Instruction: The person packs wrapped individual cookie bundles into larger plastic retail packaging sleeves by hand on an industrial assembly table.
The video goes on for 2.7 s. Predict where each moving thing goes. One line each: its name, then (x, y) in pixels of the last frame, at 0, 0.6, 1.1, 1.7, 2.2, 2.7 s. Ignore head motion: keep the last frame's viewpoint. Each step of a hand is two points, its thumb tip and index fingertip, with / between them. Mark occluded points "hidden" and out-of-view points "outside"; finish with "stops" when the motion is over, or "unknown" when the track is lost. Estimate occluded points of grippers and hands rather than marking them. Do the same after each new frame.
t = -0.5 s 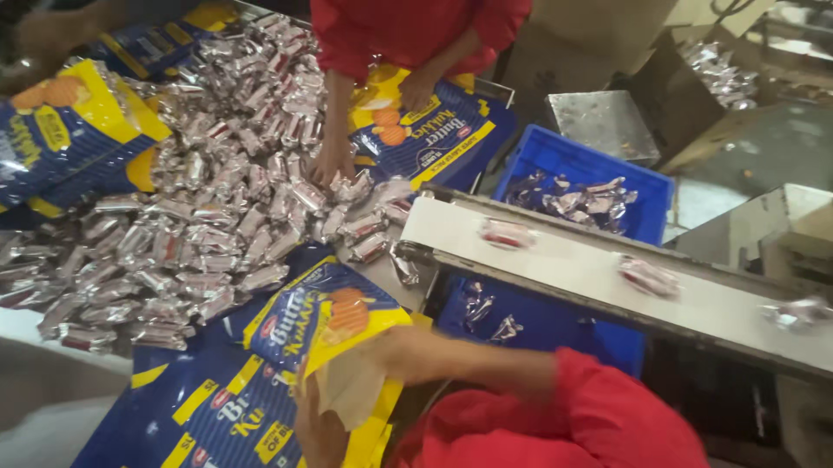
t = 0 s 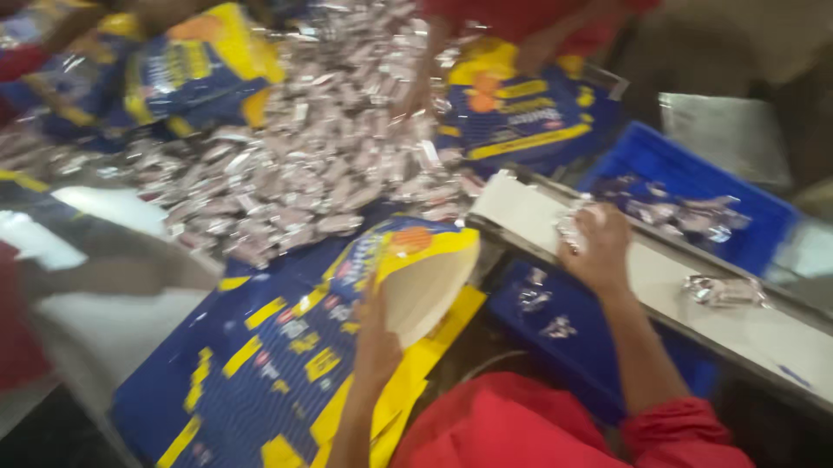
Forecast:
blue and yellow cookie bag: (406, 270) (353, 277) (370, 268) (378, 273) (369, 268) (392, 259)
silver wrapped cookie bundle: hidden (670, 254) (625, 242) hidden hidden hidden
left hand: (384, 337)/(379, 283) (386, 354)/(390, 323) (386, 346)/(381, 301) (379, 340)/(365, 300) (387, 348)/(392, 315) (399, 329)/(399, 286)
right hand: (554, 243)/(569, 214) (386, 325)/(380, 315) (618, 249)/(630, 225) (375, 326)/(366, 296) (506, 286)/(499, 276) (410, 309)/(406, 283)

